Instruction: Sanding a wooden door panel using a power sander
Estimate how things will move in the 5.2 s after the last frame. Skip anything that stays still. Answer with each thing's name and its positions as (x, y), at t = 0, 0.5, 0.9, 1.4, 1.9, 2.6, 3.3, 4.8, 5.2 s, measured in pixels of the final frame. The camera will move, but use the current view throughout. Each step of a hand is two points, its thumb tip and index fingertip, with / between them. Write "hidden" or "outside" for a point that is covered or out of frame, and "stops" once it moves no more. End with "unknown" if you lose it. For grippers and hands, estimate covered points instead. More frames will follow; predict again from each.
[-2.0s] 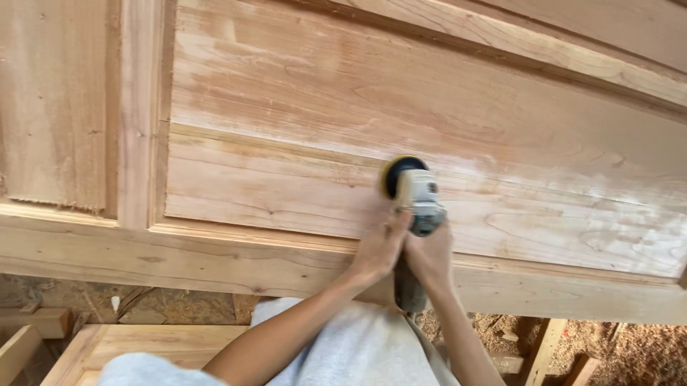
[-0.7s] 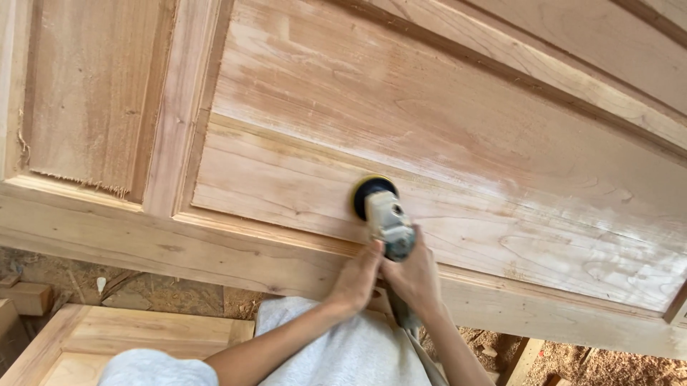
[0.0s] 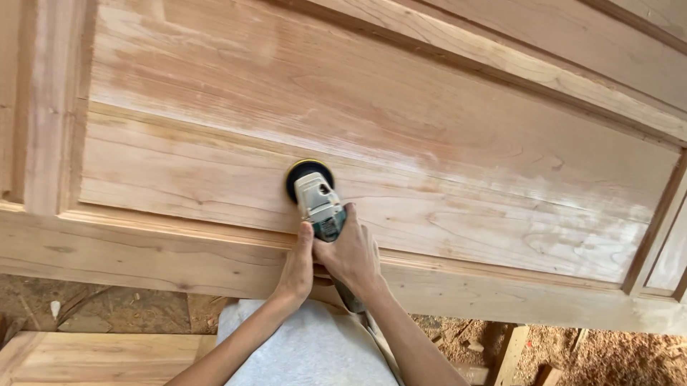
corded power sander with round pad: (326, 221) (535, 235) (523, 239) (538, 231) (460, 217) (474, 225) (429, 201) (555, 231) (588, 256)
left hand: (310, 209)/(320, 219) (556, 232)/(514, 241) (524, 238)/(489, 252) (559, 235)/(518, 242) (466, 216)/(444, 231) (484, 225)/(457, 239) (430, 198)/(415, 217) (569, 232)/(534, 239) (615, 266)/(571, 276)
right hand: (304, 237)/(336, 210) (513, 231)/(522, 228) (508, 234)/(514, 230) (517, 229)/(516, 228) (446, 219)/(457, 208) (461, 225)/(471, 214) (415, 206)/(433, 189) (547, 235)/(558, 216) (574, 267)/(573, 251)

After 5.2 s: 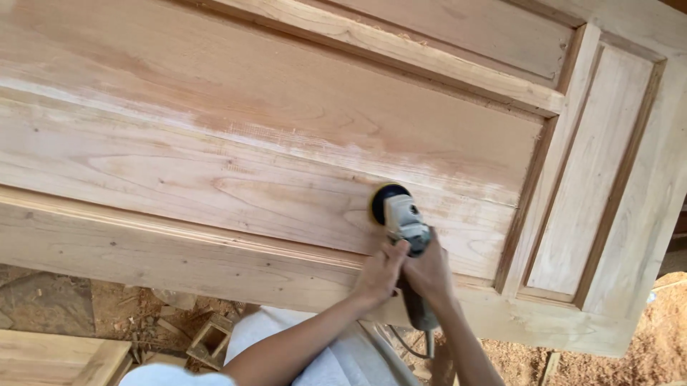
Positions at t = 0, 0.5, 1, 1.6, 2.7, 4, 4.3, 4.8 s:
corded power sander with round pad: (411, 238) (412, 193) (374, 194) (374, 197) (274, 189) (326, 228) (432, 250) (434, 264)
left hand: (421, 245)/(407, 266) (412, 186)/(404, 220) (359, 191)/(369, 214) (367, 191)/(363, 223) (262, 190)/(281, 214) (314, 230)/(332, 253) (431, 254)/(423, 273) (440, 268)/(426, 286)
right hand: (386, 249)/(404, 234) (392, 189)/(412, 178) (351, 199)/(382, 183) (348, 197)/(380, 186) (245, 191)/(282, 182) (305, 238)/(334, 216) (412, 261)/(438, 236) (417, 274)/(438, 252)

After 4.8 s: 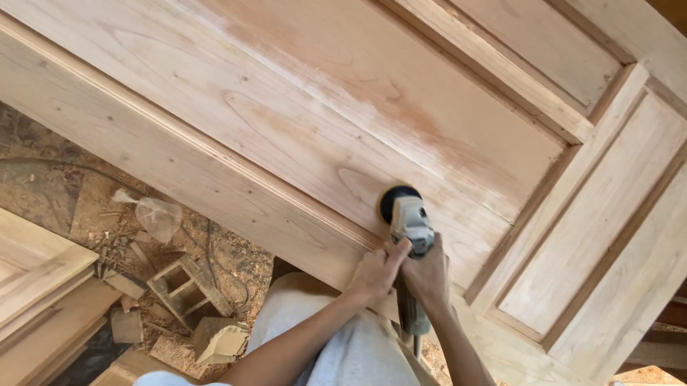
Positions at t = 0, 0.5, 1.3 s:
corded power sander with round pad: (413, 241) (445, 238) (460, 254)
left hand: (417, 240)/(398, 265) (449, 236)/(427, 255) (464, 252)/(434, 272)
right hand: (392, 243)/(421, 234) (416, 234)/(439, 234) (434, 240)/(453, 243)

